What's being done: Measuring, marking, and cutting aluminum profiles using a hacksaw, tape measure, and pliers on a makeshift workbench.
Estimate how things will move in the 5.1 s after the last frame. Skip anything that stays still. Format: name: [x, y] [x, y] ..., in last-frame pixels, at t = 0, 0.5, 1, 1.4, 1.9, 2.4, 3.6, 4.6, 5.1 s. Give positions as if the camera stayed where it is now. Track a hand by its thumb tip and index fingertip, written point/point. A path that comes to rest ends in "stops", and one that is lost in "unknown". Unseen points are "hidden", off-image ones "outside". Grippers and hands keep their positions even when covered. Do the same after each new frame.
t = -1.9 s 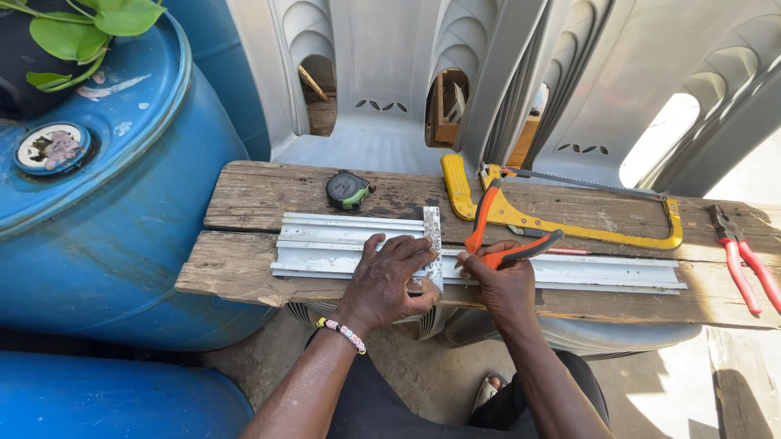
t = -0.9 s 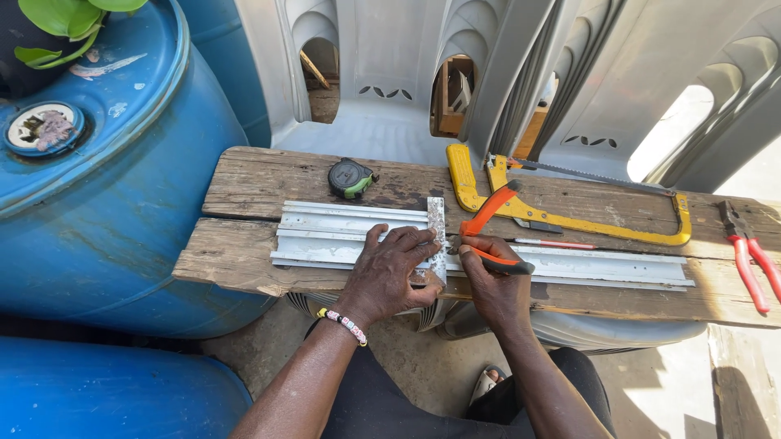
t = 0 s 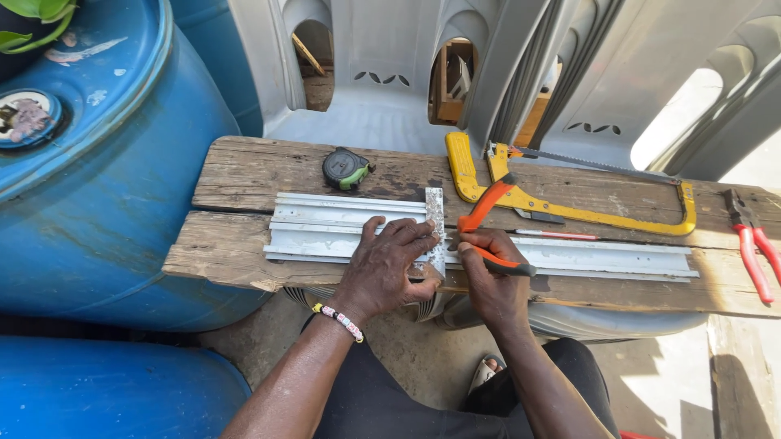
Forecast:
orange-handled cutting pliers: [481, 232] [471, 237] [477, 232] [503, 235] [478, 258] [528, 255] [289, 161] [267, 171] [267, 171]
metal try square: [434, 232] [437, 231] [439, 231] [437, 234] [438, 233] [441, 233] [441, 199] [423, 222] [410, 205]
left hand: [437, 281]/[438, 244] [438, 280]/[440, 243] [436, 277]/[439, 245] [438, 283]/[435, 247] [437, 275]/[437, 248] [433, 283]/[440, 243] [412, 265]/[406, 232] [429, 257]/[423, 232] [379, 220]/[380, 211]
right hand: [465, 241]/[461, 236] [459, 249]/[456, 243] [462, 243]/[461, 239] [487, 247]/[482, 241] [466, 270]/[460, 265] [515, 277]/[514, 285] [301, 186]/[300, 171] [525, 217]/[527, 212] [447, 187]/[469, 158]

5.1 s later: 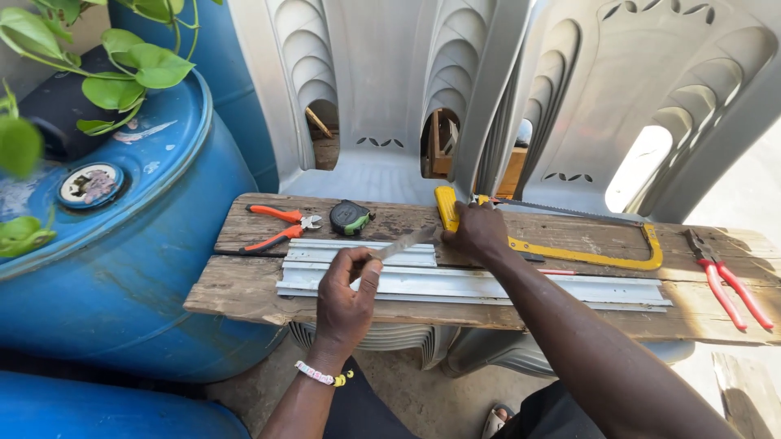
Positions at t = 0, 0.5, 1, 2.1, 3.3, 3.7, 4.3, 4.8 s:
metal try square: [397, 248] [290, 226] [302, 238] [297, 243] stops
yellow hacksaw: [549, 249] [551, 245] [558, 244] [514, 256] stops
short aluminum profile: [360, 251] [360, 251] [360, 251] [356, 256] [311, 215] [392, 202] outside [726, 432]
left hand: [374, 262]/[375, 255] [279, 243]/[279, 232] [293, 265]/[300, 251] [374, 293]/[367, 287] [371, 291]/[367, 286] [373, 296]/[367, 286] [377, 329]/[367, 274] [380, 327]/[366, 281]
right hand: [438, 234]/[456, 208] [446, 224]/[468, 204] [467, 225]/[482, 201] [387, 258]/[380, 242] [344, 223]/[353, 213] [422, 219]/[439, 217] outside outside/[733, 431]

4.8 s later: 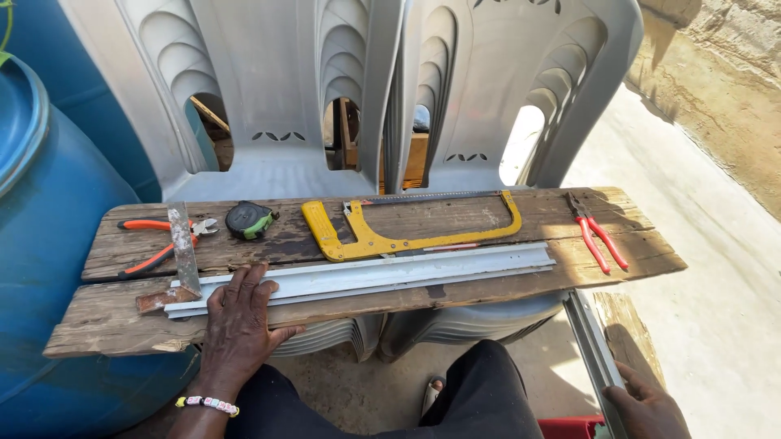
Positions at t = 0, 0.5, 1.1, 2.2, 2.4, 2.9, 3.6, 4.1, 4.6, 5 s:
short aluminum profile: [598, 363] [592, 363] [585, 341] [595, 354] [585, 355] [556, 318] [554, 307] [552, 300] [550, 301] [545, 304]
left hand: [298, 332]/[275, 288] [321, 322]/[282, 259] [318, 324]/[282, 262] [302, 327]/[279, 264] [308, 325]/[281, 265] [312, 325]/[283, 264] [317, 330]/[280, 267] [323, 326]/[281, 270] [310, 301]/[282, 272] [305, 304]/[280, 270]
right hand: [610, 390]/[608, 360] [613, 362]/[604, 364] [601, 339]/[597, 337] [594, 355]/[606, 335] [592, 379]/[603, 355] [553, 329]/[561, 315] [548, 313]/[564, 328] [538, 299]/[556, 313] [534, 300]/[546, 307] [591, 248]/[589, 246]

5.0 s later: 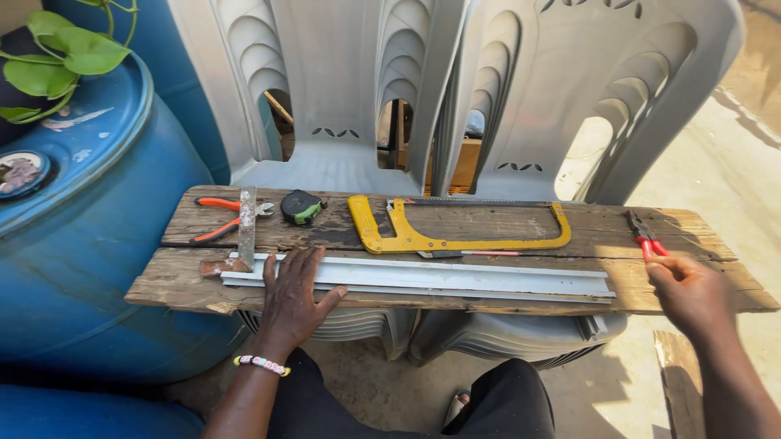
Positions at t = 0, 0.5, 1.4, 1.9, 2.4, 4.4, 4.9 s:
metal try square: [246, 237] [246, 237] [246, 237] [238, 219] [214, 216] [213, 236] [213, 236]
yellow hacksaw: [459, 241] [459, 241] [558, 170] hidden hidden [486, 250] [464, 253]
long aluminum profile: [417, 278] [417, 278] [417, 278] [417, 278] [417, 278] [448, 260] [450, 258]
left hand: [343, 285]/[324, 251] [342, 284]/[324, 256] [341, 274]/[325, 251] [256, 236]/[235, 239] [241, 233]/[229, 222] [406, 271]/[392, 244] [400, 283]/[391, 238]
right hand: [650, 270]/[648, 268] [427, 226]/[427, 217] [542, 137]/[555, 114] unknown

